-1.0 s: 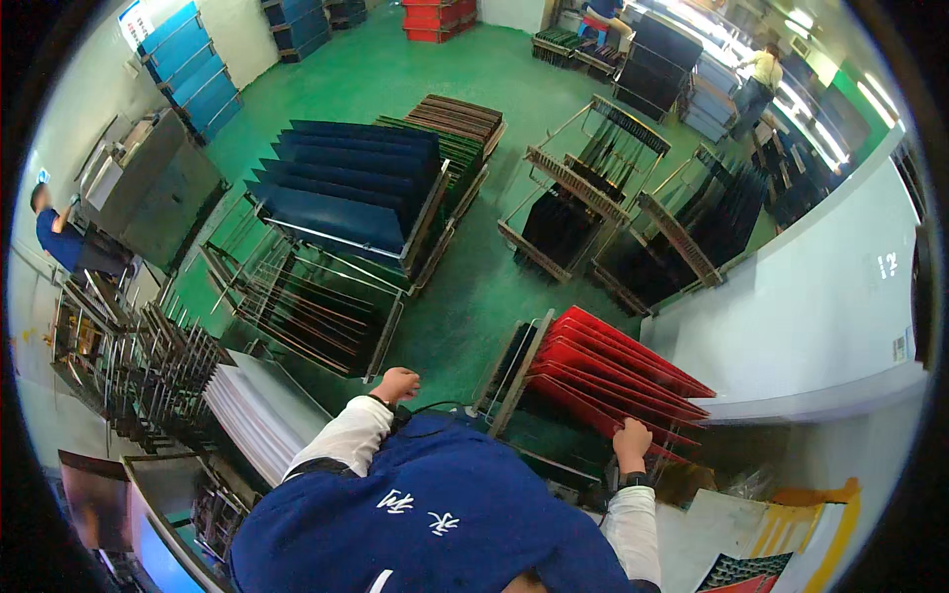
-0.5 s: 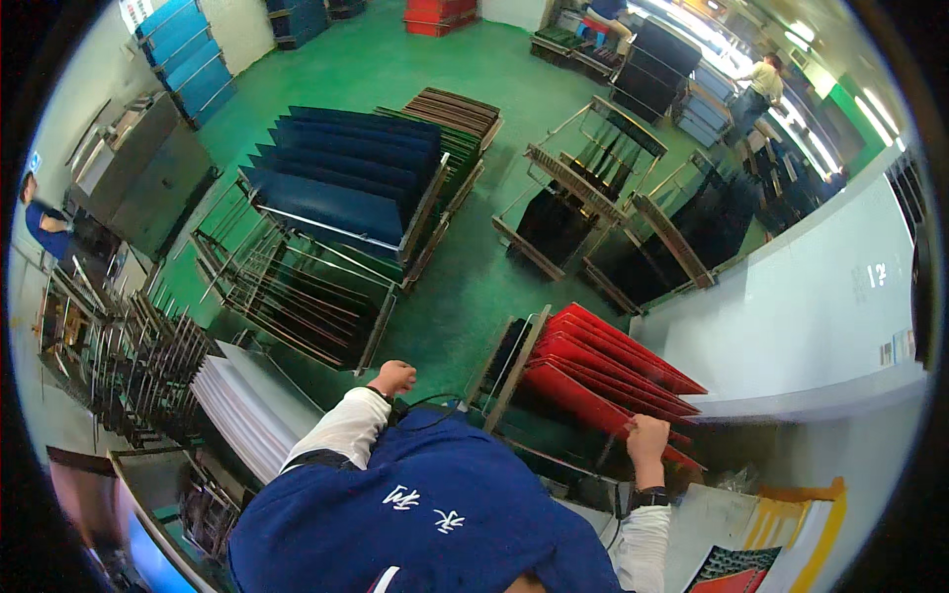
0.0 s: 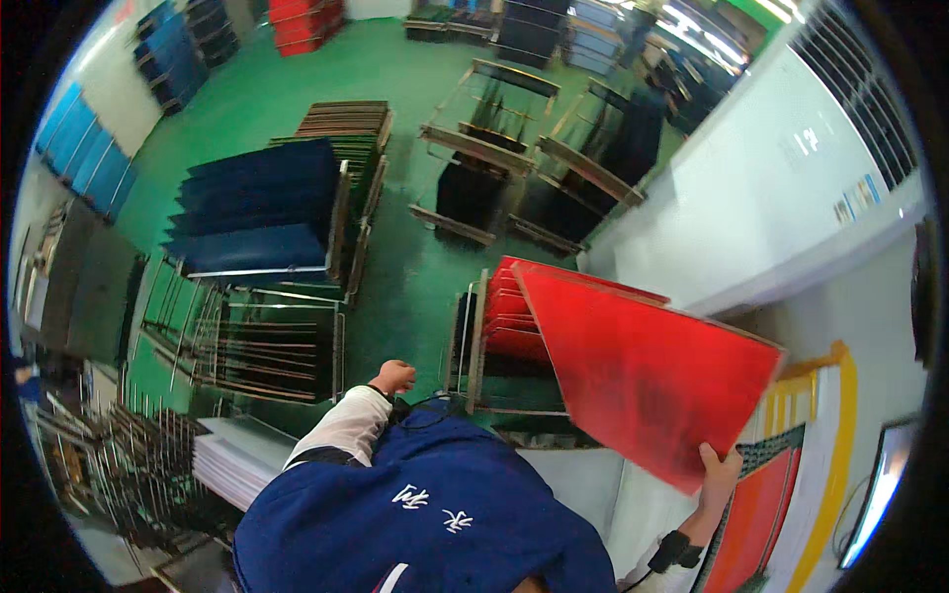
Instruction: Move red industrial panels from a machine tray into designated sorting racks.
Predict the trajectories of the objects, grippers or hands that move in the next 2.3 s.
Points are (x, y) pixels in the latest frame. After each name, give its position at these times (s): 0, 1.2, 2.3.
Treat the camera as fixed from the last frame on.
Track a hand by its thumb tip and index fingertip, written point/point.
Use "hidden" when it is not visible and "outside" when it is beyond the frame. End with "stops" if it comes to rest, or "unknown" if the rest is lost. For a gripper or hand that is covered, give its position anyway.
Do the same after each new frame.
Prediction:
red rectangular panel: (645, 371) (633, 578) (658, 558)
left hand: (412, 372)/(414, 371) (472, 372)/(470, 376) (465, 388)/(471, 383)
right hand: (704, 450)/(710, 436) outside (602, 585)/(594, 575)

